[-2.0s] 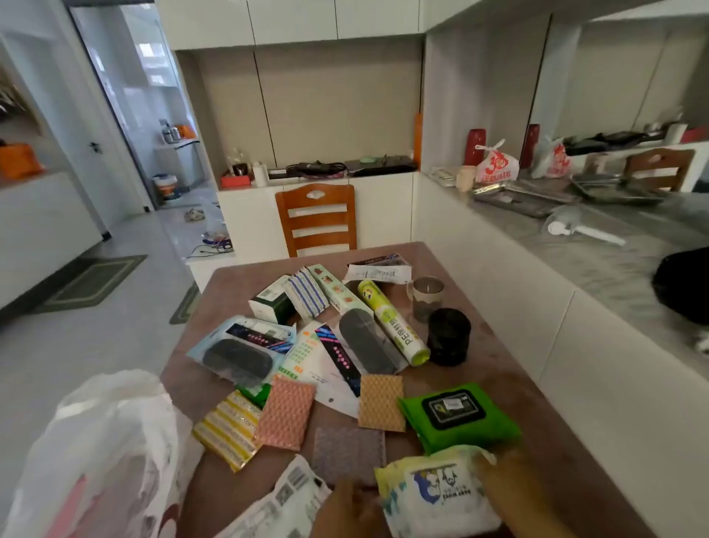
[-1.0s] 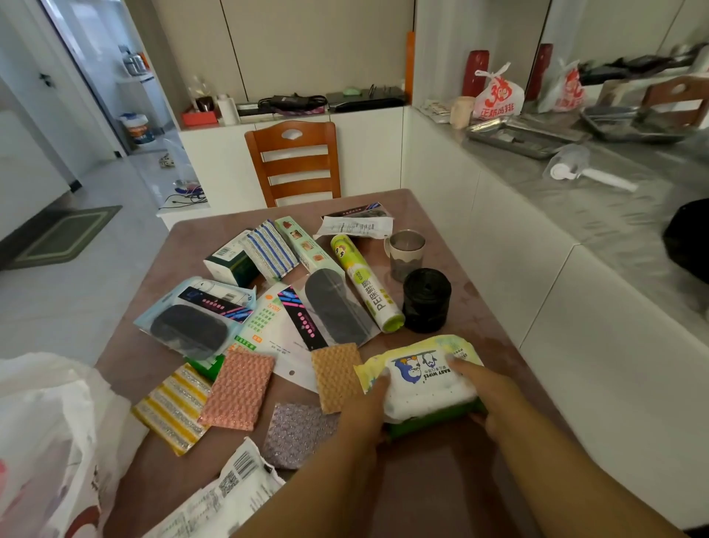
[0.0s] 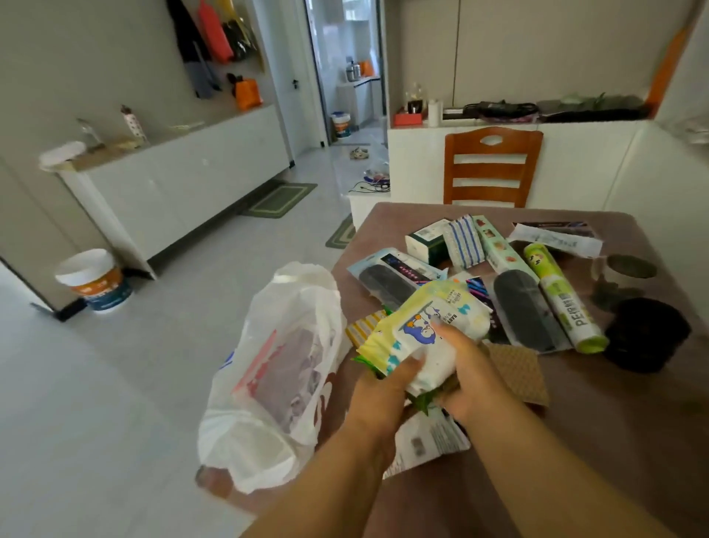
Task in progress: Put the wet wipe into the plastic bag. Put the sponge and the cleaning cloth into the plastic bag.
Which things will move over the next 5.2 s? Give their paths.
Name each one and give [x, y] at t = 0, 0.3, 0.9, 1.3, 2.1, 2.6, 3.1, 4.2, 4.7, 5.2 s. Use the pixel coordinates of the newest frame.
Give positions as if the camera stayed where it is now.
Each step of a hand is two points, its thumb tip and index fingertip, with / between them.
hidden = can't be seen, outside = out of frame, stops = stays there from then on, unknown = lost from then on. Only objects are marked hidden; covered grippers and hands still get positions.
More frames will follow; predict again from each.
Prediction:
white and yellow wet wipe pack: [427, 333] [356, 314] [297, 336] [270, 356] stops
green wet wipe pack: [421, 397] [327, 369] [294, 378] [316, 365] [291, 380] stops
white Dove plastic bag: [275, 377] [284, 402] [295, 404] [302, 406] [253, 378] stops
orange sponge: [518, 374] [518, 374] [518, 374] [518, 374] [518, 374] [510, 374] [489, 384] [479, 324] [496, 288] [514, 266]
pink sponge: [426, 342] [426, 342] [426, 342] [426, 342] [426, 342] [426, 342] [442, 330] hidden [464, 294] [474, 280]
grey sponge: [485, 397] [485, 397] [485, 397] [485, 397] [485, 397] [485, 397] [485, 397] [479, 337] [491, 295] [502, 267]
yellow striped sponge: [364, 328] [364, 328] [364, 328] [364, 328] [364, 328] [364, 328] [384, 317] hidden [467, 260] [473, 250]
white packet with QR code: [427, 441] [427, 441] [427, 441] [427, 441] [413, 447] [436, 423] stops
packaged dark eye mask: [394, 280] [394, 280] [394, 280] [394, 280] [394, 280] [394, 280] [394, 280] [394, 280] [408, 269] [431, 272]
packaged dark eye mask: [518, 311] [518, 311] [518, 311] [518, 311] [518, 311] [518, 311] [518, 311] [518, 311] [509, 342] [517, 334]
left hand: [425, 354]/[421, 352] [252, 317]/[266, 348] [214, 320]/[245, 359] [217, 304]/[244, 336] [397, 322]/[400, 347] [410, 329]/[391, 338] [430, 331]/[398, 331] [445, 296]/[474, 313] [429, 279]/[423, 293] [433, 280]/[436, 275]
right hand: [426, 318]/[441, 321] [352, 301]/[343, 298] [274, 321]/[285, 330] [310, 338]/[313, 344] [412, 403]/[417, 402] [513, 348]/[552, 343] [475, 375]/[496, 362] [464, 323]/[460, 325] [483, 287]/[486, 286] [507, 259]/[497, 259]

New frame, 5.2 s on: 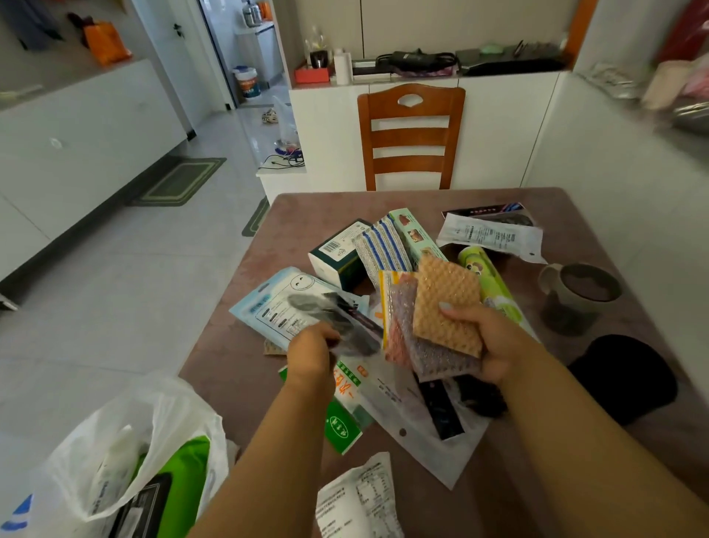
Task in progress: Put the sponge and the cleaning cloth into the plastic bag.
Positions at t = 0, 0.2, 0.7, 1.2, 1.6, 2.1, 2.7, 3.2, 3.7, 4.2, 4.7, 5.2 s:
white Dove plastic bag: [122, 466] [122, 466] [122, 466] [122, 466] [122, 466] [122, 466] [122, 466] [187, 524] outside [214, 531] [221, 511] [195, 489]
orange sponge: [448, 306] [444, 303] [478, 340] [447, 318] [409, 318] [449, 277] [386, 304] [146, 430] outside outside outside outside
pink sponge: [395, 338] [393, 338] [395, 344] [398, 351] [382, 363] [403, 317] [330, 359] outside outside hidden hidden hidden
grey sponge: [432, 353] [427, 349] [478, 396] [439, 375] [413, 369] [437, 330] [372, 379] outside outside outside outside outside
yellow striped sponge: [388, 297] [385, 296] [437, 311] [391, 297] [359, 308] [384, 273] [309, 291] [59, 356] outside outside outside outside
packaged dark eye mask: [338, 319] [369, 334] [435, 385] [376, 344] [367, 352] [384, 328] [309, 354] [74, 493] hidden hidden hidden hidden
packaged dark eye mask: [460, 399] [456, 401] [494, 421] [458, 404] [445, 389] [454, 364] [398, 406] outside outside outside hidden hidden
light blue flat packet: [282, 308] [282, 308] [282, 308] [282, 308] [294, 308] [330, 346] [273, 339] [335, 367] stops
left hand: [339, 338]/[342, 334] [380, 356]/[393, 350] [428, 330]/[430, 346] [366, 313]/[397, 329] [312, 332]/[307, 343] [339, 376]/[338, 370] [279, 356]/[305, 375] outside outside outside outside outside
right hand: [437, 309]/[423, 299] [435, 308]/[420, 301] [463, 351]/[470, 346] [434, 334]/[429, 324] [396, 332]/[398, 324] [436, 291]/[424, 276] [372, 329]/[355, 306] [65, 505]/[79, 477] outside outside [107, 520]/[71, 503] [104, 369]/[82, 397]

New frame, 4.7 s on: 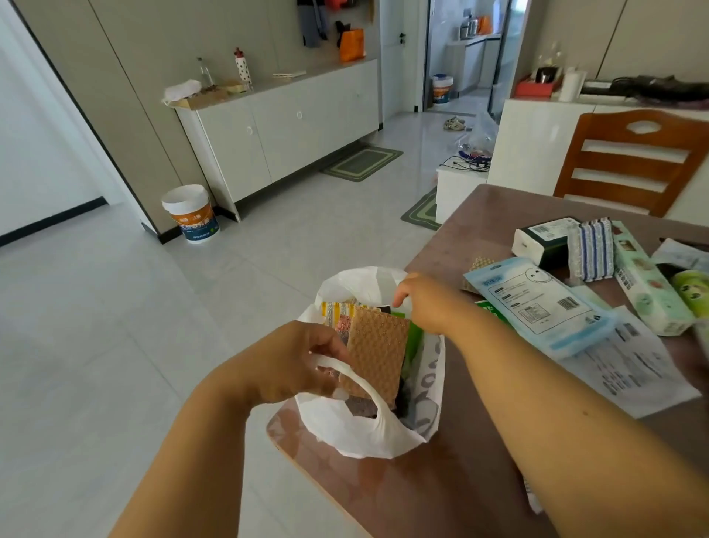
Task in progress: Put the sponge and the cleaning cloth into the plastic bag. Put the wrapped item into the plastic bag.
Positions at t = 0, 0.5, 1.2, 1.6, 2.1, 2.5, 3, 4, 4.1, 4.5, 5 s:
white Dove plastic bag: [371, 394] [365, 367] [300, 338] stops
grey sponge: [357, 370] [335, 363] stops
light blue flat packet: [539, 306] [539, 306] [546, 297] [527, 303] [512, 316] [517, 319] [519, 271] [552, 251] [556, 249] [577, 279] [593, 278]
white pouch with pink contents: [629, 366] [629, 366] [629, 366] [629, 366] [632, 348] [658, 288] [562, 310] [638, 271] [646, 266] [650, 295] hidden
green and white disposable glove pack: [493, 313] [493, 313] [493, 313] [493, 313] [493, 313] [493, 313] [587, 307] [565, 325] [564, 323] [573, 340] [586, 348]
beige sponge: [476, 272] [476, 272] [476, 272] [476, 272] [476, 272] [476, 272] [476, 272] [476, 272] [476, 272] [502, 275] [615, 311]
left hand: [348, 392]/[350, 369] [366, 325]/[356, 338] [568, 310]/[575, 321] [540, 304]/[530, 311] [506, 315]/[500, 303] [524, 303]/[544, 313] [516, 309]/[507, 315] [548, 297]/[546, 297] [545, 284]/[544, 296] [491, 281]/[467, 277] [573, 281]/[563, 297]
right hand: [415, 309]/[391, 297] [444, 229]/[438, 236] [591, 308]/[586, 319] [586, 307]/[583, 311] [647, 333]/[647, 327] [601, 274]/[592, 272] [589, 312]/[610, 331] [582, 288]/[564, 299] [581, 300]/[567, 305] [592, 322]/[586, 326] [598, 309]/[598, 311]

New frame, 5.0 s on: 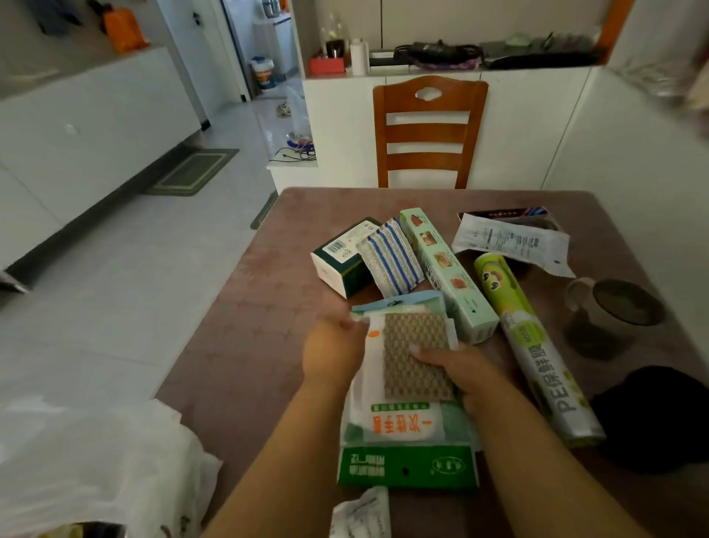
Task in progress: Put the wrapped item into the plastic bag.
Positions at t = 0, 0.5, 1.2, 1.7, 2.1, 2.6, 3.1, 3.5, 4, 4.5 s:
white Dove plastic bag: [100, 471] [100, 471] [100, 471] [100, 471] [100, 471] [167, 506] [181, 519] [188, 509] [196, 488] [206, 423]
light blue flat packet: [397, 301] [402, 299] [402, 299] [320, 276] hidden hidden hidden hidden hidden hidden
green and white disposable glove pack: [404, 405] [409, 403] [420, 434] [365, 489] outside outside outside outside [141, 399] [141, 399]
beige sponge: [417, 356] [425, 354] [440, 348] [403, 408] hidden hidden outside hidden hidden hidden
blue striped sponge: [390, 258] [393, 257] [395, 367] [315, 397] hidden outside outside [16, 521] outside outside
left hand: [370, 321]/[365, 344] [370, 251]/[370, 249] [380, 340]/[380, 352] [193, 385]/[227, 422] outside outside unknown
right hand: [403, 352]/[410, 342] [414, 350]/[418, 343] [402, 360]/[409, 346] [347, 380]/[346, 352] unknown

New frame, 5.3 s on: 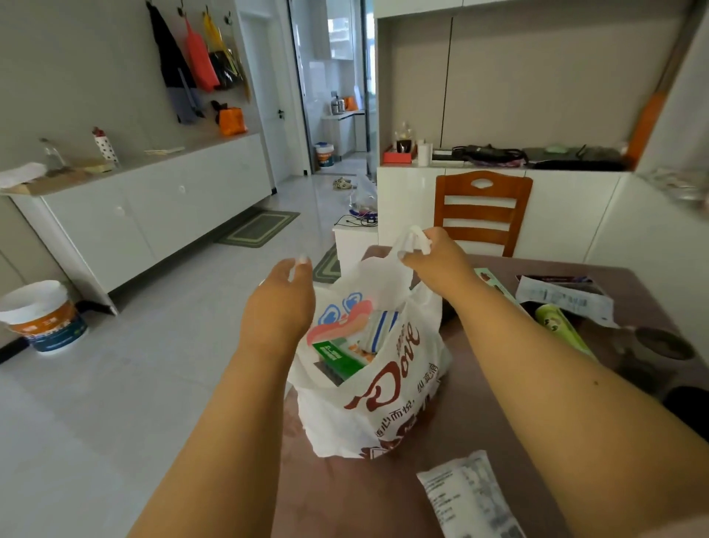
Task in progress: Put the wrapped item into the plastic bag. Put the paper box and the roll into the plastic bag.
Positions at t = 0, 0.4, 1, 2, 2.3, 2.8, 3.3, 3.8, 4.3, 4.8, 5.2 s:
white Dove plastic bag: [371, 372] [327, 347] stops
white packet with QR code: [471, 497] [471, 497] [476, 520] [496, 349] [490, 352] [490, 349] [501, 361] [498, 358] [495, 361] [499, 368] [514, 366]
white flat printed pouch: [565, 300] [565, 300] [565, 300] [573, 288] [568, 284] [547, 251] [515, 297] [515, 289] [513, 294] [482, 283] [517, 259]
packaged dark eye mask: [559, 282] [559, 282] [559, 282] [559, 282] [559, 282] [559, 282] [559, 282] [567, 284] [560, 251] [507, 301] [536, 295]
left hand: [301, 258]/[294, 263] [453, 298]/[455, 328] [478, 463]/[464, 468] [503, 318]/[507, 323] [495, 319]/[499, 324] [473, 303]/[503, 312] [510, 313]/[507, 306] [504, 305]/[497, 294] [499, 304]/[498, 298] [507, 314]/[505, 315] [530, 302]/[534, 301]
right hand: [398, 248]/[414, 237] [461, 300]/[466, 313] [479, 472]/[484, 466] [566, 290]/[560, 300] [563, 282]/[562, 295] [563, 245]/[572, 241] [541, 283]/[544, 285] [536, 292]/[544, 293] [557, 260]/[555, 264] [522, 294]/[526, 289] [541, 301]/[525, 300]

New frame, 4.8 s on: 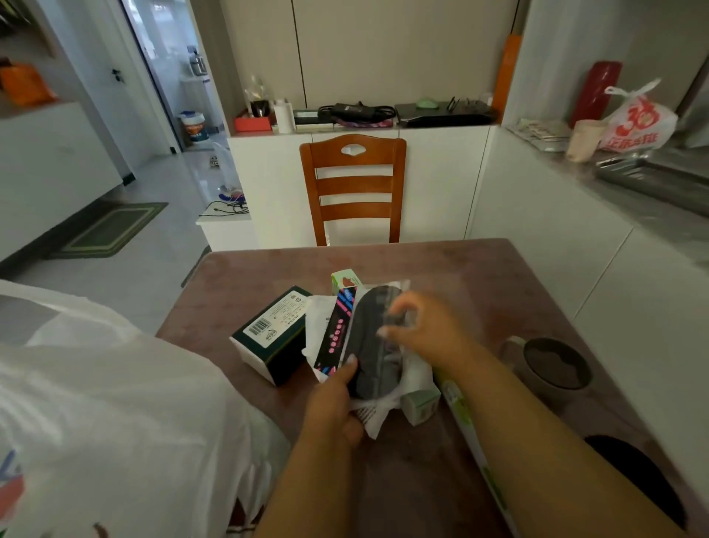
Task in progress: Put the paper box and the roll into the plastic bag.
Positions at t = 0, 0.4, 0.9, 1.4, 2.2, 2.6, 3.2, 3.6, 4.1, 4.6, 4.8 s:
white Dove plastic bag: [127, 433] [127, 433] [127, 433] [205, 452] [196, 465] [194, 481] [212, 451] [220, 446] [195, 494] [232, 509] [226, 499]
white packet with QR code: [374, 418] [379, 471] outside hidden outside hidden hidden hidden hidden hidden hidden
white flat printed pouch: [319, 322] [332, 314] hidden hidden hidden hidden hidden hidden hidden hidden hidden
packaged dark eye mask: [363, 338] [383, 353] [40, 404] hidden [12, 486] outside [18, 529] outside stops
dark green paper box: [271, 334] [271, 334] [271, 334] [271, 334] [271, 334] [271, 334] [271, 334] [271, 334] [275, 332] [300, 314] [316, 319]
left hand: [365, 359]/[366, 356] [368, 381]/[375, 375] unknown
right hand: [377, 331]/[385, 317] [388, 371]/[376, 351] [53, 482]/outside unknown

